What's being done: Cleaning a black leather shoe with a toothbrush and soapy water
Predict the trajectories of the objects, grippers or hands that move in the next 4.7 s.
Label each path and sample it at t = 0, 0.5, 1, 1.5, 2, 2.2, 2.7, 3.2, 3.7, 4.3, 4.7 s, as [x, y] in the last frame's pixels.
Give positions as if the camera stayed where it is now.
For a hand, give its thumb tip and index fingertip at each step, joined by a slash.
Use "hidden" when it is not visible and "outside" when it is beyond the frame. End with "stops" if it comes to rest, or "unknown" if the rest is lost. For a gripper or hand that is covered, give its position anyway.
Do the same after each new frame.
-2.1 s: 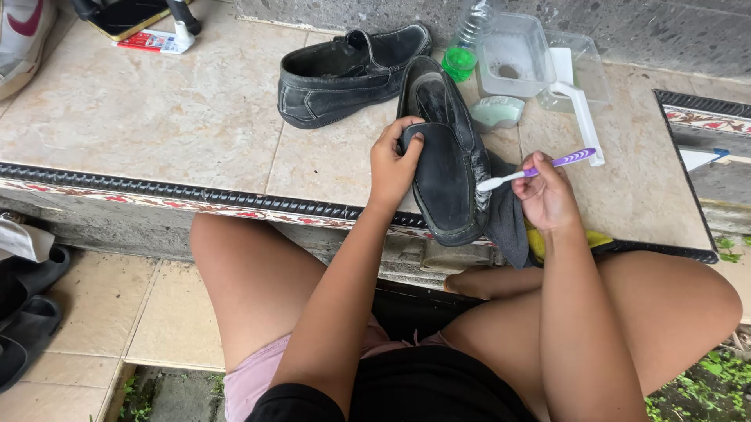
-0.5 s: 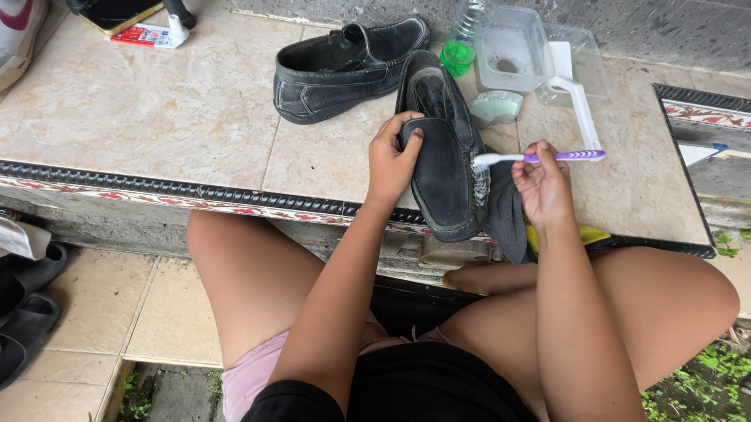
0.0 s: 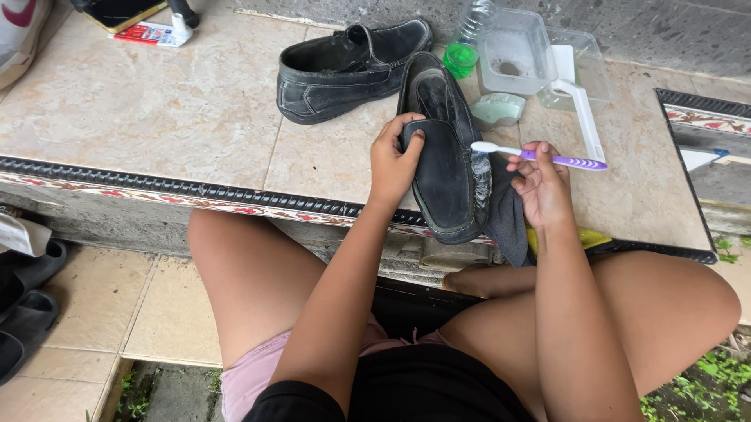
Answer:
purple and white toothbrush: [539, 156] [541, 160] [543, 157] [536, 159] [535, 163] [533, 165] [554, 153] [518, 140] stops
grey and yellow cloth: [514, 223] [514, 223] [514, 223] [514, 223] [514, 223] [514, 223] [514, 223] [512, 209] [521, 190] [487, 220] [485, 226]
left hand: [419, 132]/[421, 115] [418, 131]/[421, 115] [419, 132]/[422, 115] [420, 131]/[423, 116] [416, 130]/[419, 114] [416, 130]/[418, 113] [383, 132]/[392, 127] [399, 120]/[400, 133] stops
right hand: [544, 143]/[528, 148] [544, 146]/[528, 154] [548, 142]/[531, 148] [544, 144]/[528, 150] [546, 146]/[531, 155] [545, 147]/[530, 156] [539, 133]/[543, 156] [490, 153]/[507, 150] [522, 110]/[529, 116] [479, 135]/[452, 121] [495, 162]/[469, 156]

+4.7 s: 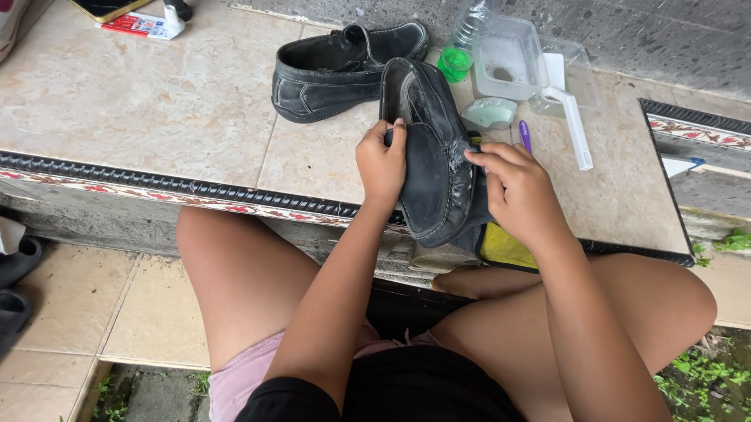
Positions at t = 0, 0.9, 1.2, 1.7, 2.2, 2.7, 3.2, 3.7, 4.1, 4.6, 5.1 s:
grey and yellow cloth: [487, 229] [476, 234] [503, 206] [490, 195] [477, 223] [478, 219] [485, 213] [498, 200] [497, 173] [473, 216] [490, 188]
right hand: [491, 166]/[467, 160] [498, 205]/[467, 196] [539, 168]/[544, 128] [549, 150]/[548, 106] [490, 200]/[483, 167] [502, 201]/[508, 201] [503, 148]/[515, 133] [546, 141]/[545, 129] [574, 139]/[556, 139] [499, 187]/[501, 170] [498, 165]/[509, 159]

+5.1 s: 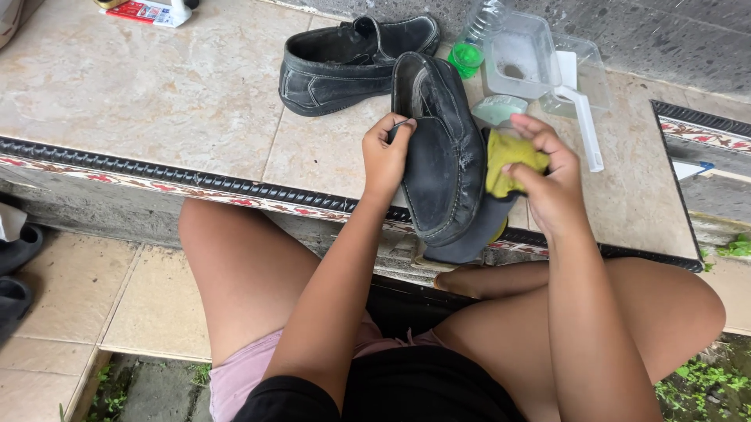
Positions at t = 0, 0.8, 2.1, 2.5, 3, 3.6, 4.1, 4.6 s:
grey and yellow cloth: [499, 188] [486, 204] [510, 225] [490, 216] [500, 229] [486, 225] [496, 211] [483, 223]
left hand: [410, 120]/[412, 133] [429, 123]/[425, 129] [417, 124]/[418, 132] [417, 123]/[415, 131] [422, 126]/[417, 136] [415, 123]/[412, 134] [418, 124]/[416, 134] [396, 126]/[400, 131]
right hand: [507, 164]/[518, 158] [500, 176]/[474, 149] [533, 199]/[500, 171] [498, 185]/[474, 171] [504, 198]/[478, 183] [506, 210]/[475, 193] [501, 158]/[474, 141] [454, 156]/[453, 128]

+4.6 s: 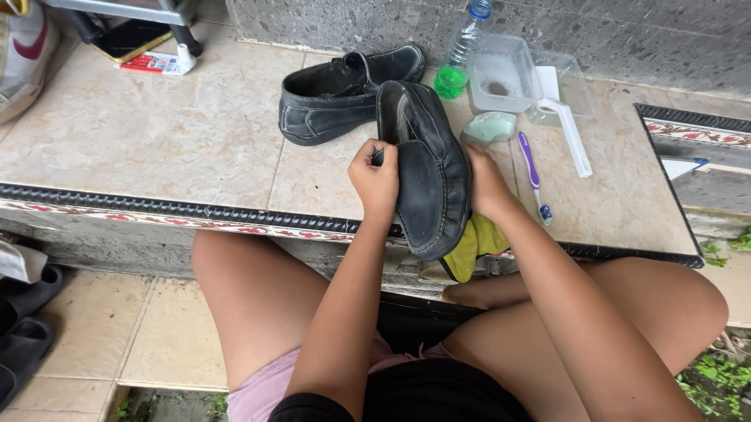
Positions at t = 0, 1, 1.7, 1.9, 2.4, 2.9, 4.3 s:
black leather loafer: [426, 169] [420, 175] [417, 173] [397, 171] stops
purple and white toothbrush: [534, 177] [540, 151] [523, 131] [536, 146] [533, 144] [537, 143] [505, 137]
grey and yellow cloth: [474, 234] [468, 215] stops
left hand: [388, 149]/[392, 154] [376, 153]/[385, 167] [403, 133]/[392, 156] [409, 126]/[395, 141] [430, 153]/[415, 153] [429, 152]/[422, 149] [414, 131]/[413, 132]
right hand: [446, 172]/[443, 147] [540, 149]/[540, 146] [534, 140]/[540, 144] [542, 153]/[554, 161] [527, 147]/[537, 151] [533, 150]/[541, 154] [504, 151]/[513, 153]

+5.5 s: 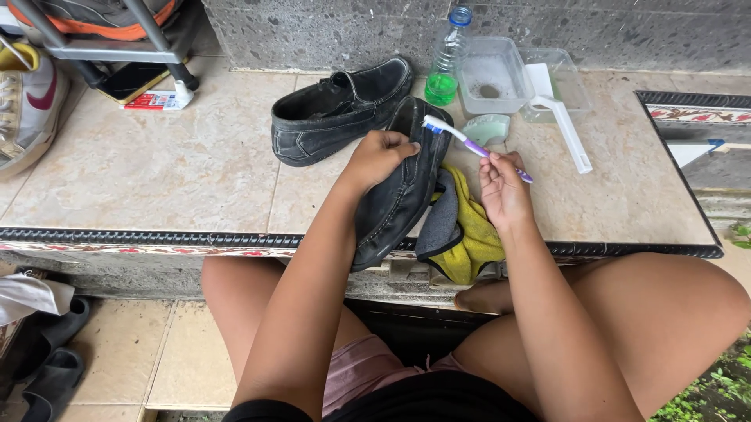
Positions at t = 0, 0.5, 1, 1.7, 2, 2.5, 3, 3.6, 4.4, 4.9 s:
black leather loafer: [401, 184] [397, 180] [396, 181] [415, 201] [420, 181] [413, 156] [413, 157] [416, 161] [414, 173] [417, 174]
purple and white toothbrush: [478, 149] [478, 146] [480, 147] [524, 143] [529, 133] [541, 126] [485, 138] [483, 141] [530, 128] [538, 142]
left hand: [418, 150]/[417, 156] [408, 150]/[409, 150] [411, 150]/[410, 150] [406, 149]/[402, 160] [414, 147]/[415, 142] [395, 119]/[378, 141] [407, 131]/[383, 147] [404, 132]/[379, 150] [392, 135]/[390, 155] [387, 133]/[391, 135]
right hand: [491, 154]/[503, 161] [490, 153]/[504, 159] [493, 154]/[506, 161] [534, 144]/[555, 147] [544, 132]/[557, 142] [560, 126]/[568, 134] [506, 118]/[511, 124] [501, 126]/[511, 128] [551, 125]/[557, 122] [552, 137]/[561, 145]

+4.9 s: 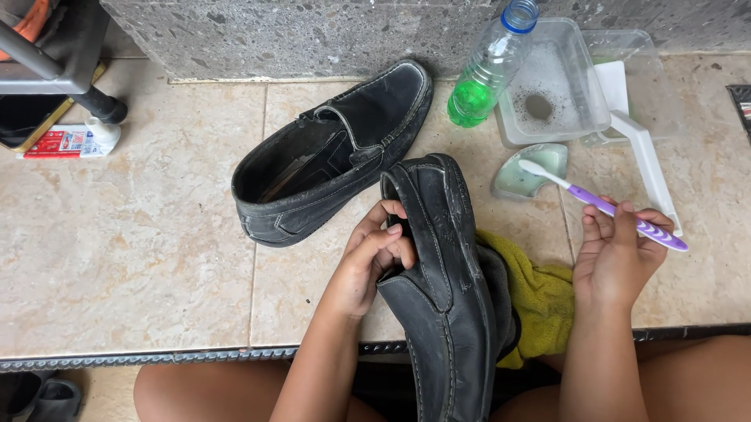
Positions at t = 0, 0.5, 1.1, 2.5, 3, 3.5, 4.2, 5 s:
purple and white toothbrush: [602, 205] [554, 259] [560, 257] [539, 271] [539, 248] [537, 245] [527, 239] [528, 228]
left hand: [399, 227]/[403, 219] [397, 226]/[404, 216] [397, 228]/[404, 216] [399, 230]/[407, 220] [399, 231]/[406, 219] [397, 227]/[414, 205] [396, 227]/[413, 201] [415, 234]/[417, 196]
right hand: [625, 202]/[638, 217] [586, 231]/[591, 234] [590, 236]/[600, 243] [566, 249]/[579, 253] [567, 224]/[572, 225] [568, 224]/[575, 229] [552, 216]/[552, 224] [564, 218]/[555, 227]

